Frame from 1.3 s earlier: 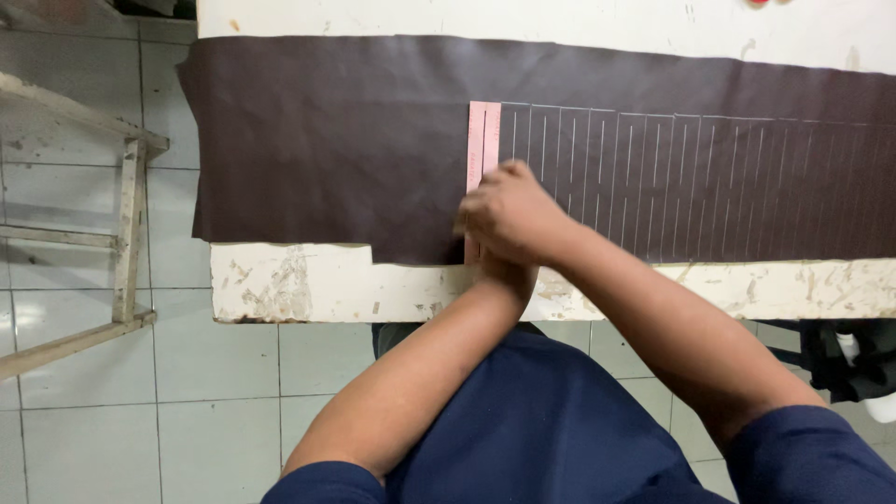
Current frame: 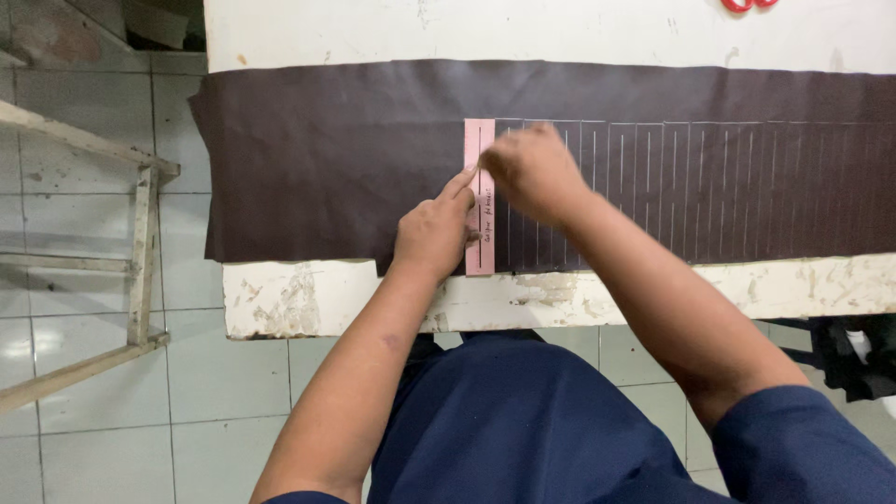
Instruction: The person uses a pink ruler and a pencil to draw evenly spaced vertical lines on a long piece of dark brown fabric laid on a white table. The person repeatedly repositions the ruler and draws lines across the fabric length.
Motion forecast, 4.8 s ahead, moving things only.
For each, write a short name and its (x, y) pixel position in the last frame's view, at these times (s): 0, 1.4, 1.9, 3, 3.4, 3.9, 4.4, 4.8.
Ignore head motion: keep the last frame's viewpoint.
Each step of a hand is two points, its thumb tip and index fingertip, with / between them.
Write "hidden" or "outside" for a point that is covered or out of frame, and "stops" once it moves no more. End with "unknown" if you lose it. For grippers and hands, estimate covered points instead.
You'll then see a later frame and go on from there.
long pink slotted ruler: (480, 197) (468, 201) (449, 201) (449, 199) stops
thin marking pencil: (484, 160) (501, 229) (497, 231) (499, 235) (497, 234) (498, 234) (492, 212) (428, 250)
left hand: (471, 230)/(468, 201) (446, 274)/(444, 196) (437, 270)/(436, 193) (437, 267)/(439, 200) (438, 268)/(447, 222) (437, 268)/(448, 225) (449, 248)/(451, 210) (499, 251)/(494, 224)
right hand: (489, 167)/(489, 170) (491, 231)/(479, 230) (488, 242)/(471, 235) (489, 247)/(472, 239) (488, 248)/(472, 239) (489, 250)/(472, 243) (494, 200)/(479, 203) (427, 260)/(427, 253)

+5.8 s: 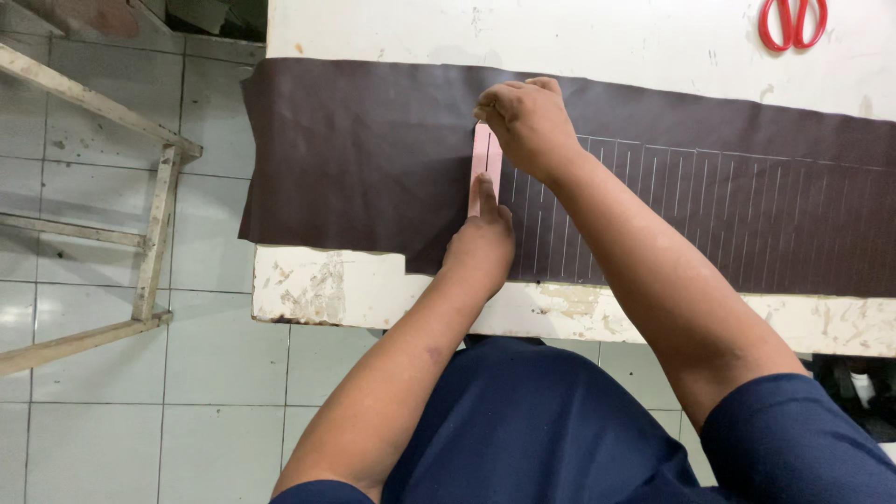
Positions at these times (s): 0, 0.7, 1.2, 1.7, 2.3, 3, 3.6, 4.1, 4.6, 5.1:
long pink slotted ruler: (484, 182) (487, 203) (482, 204) (476, 209) (478, 216) (488, 217) (422, 208) (420, 208) (446, 209) (449, 211)
thin marking pencil: (480, 113) (502, 119) (492, 197) hidden hidden hidden hidden hidden (478, 283) hidden
left hand: (501, 221)/(487, 194) (480, 243)/(487, 202) (474, 251)/(472, 209) (454, 276)/(466, 215) (457, 289)/(492, 230) (494, 282)/(499, 228) (411, 255)/(410, 197) (408, 270)/(407, 204) (429, 270)/(435, 211) (428, 281)/(437, 210)
right hand: (478, 110)/(483, 114) (499, 119)/(504, 121) (491, 199)/(496, 195) (463, 301)/(471, 295) (537, 333)/(540, 315) (558, 331)/(567, 294) (519, 302)/(526, 277) (490, 303)/(494, 269) (473, 294)/(473, 265) (457, 294)/(461, 253)

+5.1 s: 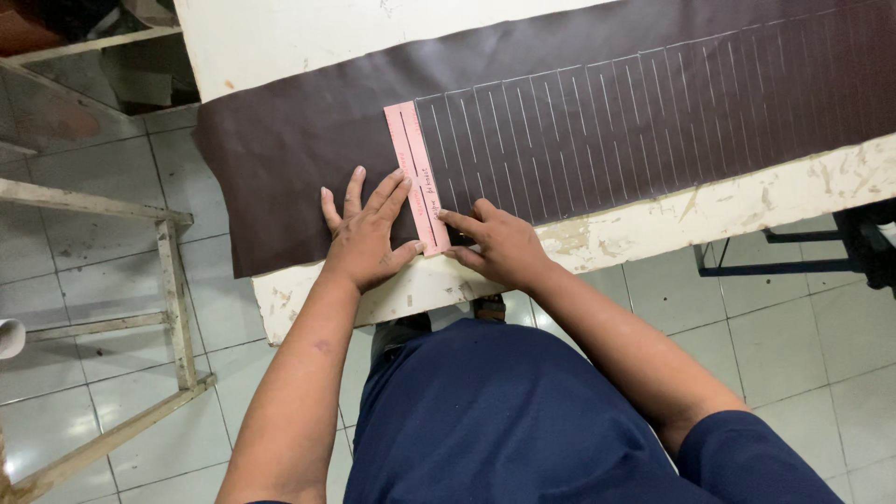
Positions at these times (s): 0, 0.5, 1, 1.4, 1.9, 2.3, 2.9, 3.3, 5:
long pink slotted ruler: (419, 178) (418, 177) (417, 177) (417, 176) (425, 174) (423, 162) (409, 152) (414, 170) (412, 178)
thin marking pencil: hidden hidden hidden hidden (410, 225) (398, 172) (380, 87) (402, 88) hidden
left hand: (421, 251)/(408, 181) (420, 250)/(407, 183) (419, 248)/(407, 180) (416, 236)/(425, 205) (492, 243)/(488, 211) (484, 229)/(477, 200) (426, 199)/(422, 174) (417, 201)/(418, 185) (441, 243)/(418, 200)
right hand: (451, 253)/(442, 214) (450, 254)/(440, 211) (450, 249)/(441, 211) (452, 215)/(448, 204) (407, 237)/(409, 231) (400, 206)/(408, 200) (376, 81)/(384, 84) (399, 75)/(408, 79) unknown

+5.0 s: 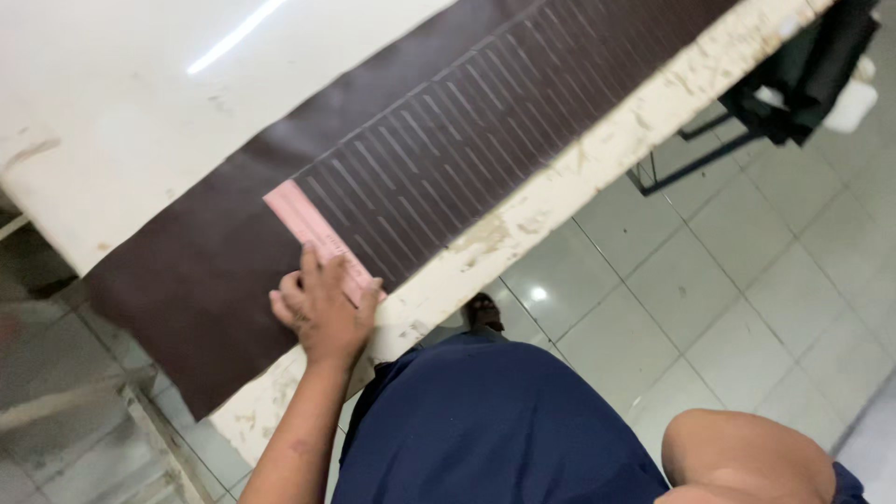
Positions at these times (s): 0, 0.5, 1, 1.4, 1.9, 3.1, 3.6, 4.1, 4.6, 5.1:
long pink slotted ruler: (322, 242) (335, 240) (329, 272) (659, 157) (790, 56) outside outside outside outside outside
left hand: (377, 288)/(338, 259) (369, 283)/(326, 260) (373, 274)/(320, 266) (631, 204)/(609, 180) (723, 66)/(721, 38) (694, 91)/(671, 84) (658, 31)/(626, 23) (653, 22)/(611, 14) (656, 13)/(615, 7) outside

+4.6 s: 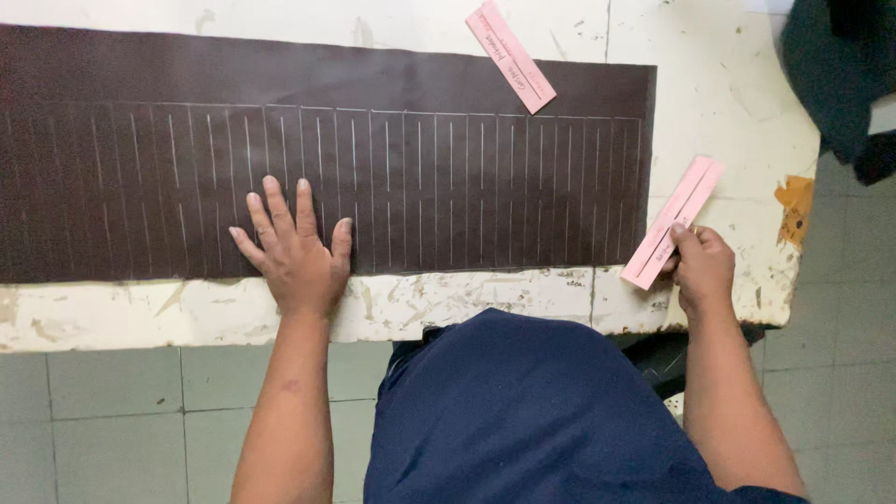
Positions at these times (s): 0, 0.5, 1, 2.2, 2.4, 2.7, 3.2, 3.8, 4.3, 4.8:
long pink slotted ruler: (673, 221) (667, 187) (665, 182) (659, 161) stops
short pink slotted ruler: (510, 57) (510, 57) (510, 57) (534, 111) (567, 114) (572, 111) (579, 110) stops
long dark brown fabric: (231, 157) (231, 157) (231, 157) (284, 200) (299, 199) (302, 192) stops
left hand: (346, 223)/(302, 184) (428, 233)/(408, 193) (443, 238)/(417, 195) (522, 169)/(526, 116) (553, 164)/(557, 115) (560, 161)/(563, 114) (564, 162)/(567, 115) (567, 162)/(570, 114) (567, 162)/(568, 115) (562, 154)/(569, 113)
right hand: (677, 226)/(672, 234) (671, 193)/(672, 204) (667, 189)/(667, 196) (592, 222)/(608, 190) (596, 220)/(607, 192) (613, 177)/(612, 158) (604, 166)/(597, 148) (602, 165)/(601, 144) (608, 166)/(601, 144) (598, 160)/(601, 143)

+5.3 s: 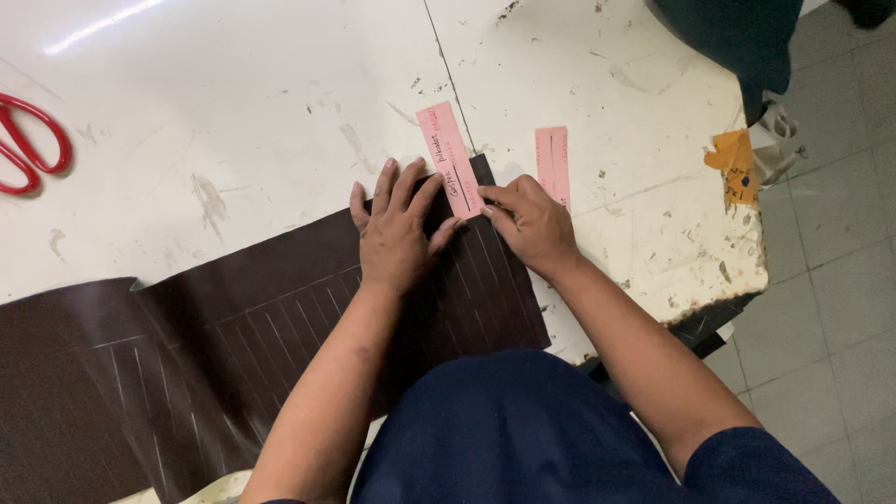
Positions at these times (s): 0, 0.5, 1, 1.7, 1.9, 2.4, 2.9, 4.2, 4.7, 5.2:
short pink slotted ruler: (451, 161) (452, 161) (452, 160) (451, 160) (452, 160) (452, 160) (454, 158) (414, 173) stops
thin marking pencil: (504, 209) (497, 191) (489, 170) (510, 192) (509, 196) (494, 138) (461, 195) (481, 204) stops
left hand: (457, 223)/(439, 178) (457, 221)/(456, 204) (456, 218)/(456, 199) (453, 219)/(467, 198) (450, 224)/(469, 200) (475, 231)/(469, 203) (498, 253)/(482, 233) (415, 239)/(412, 210) (412, 237)/(415, 216) (420, 232)/(415, 213)
right hand: (486, 211)/(483, 192) (502, 179)/(493, 174) (474, 173)/(471, 165) (499, 195)/(503, 191) (500, 198)/(503, 194) (478, 144)/(479, 143) (450, 203)/(460, 202) (471, 217)/(449, 200) stops

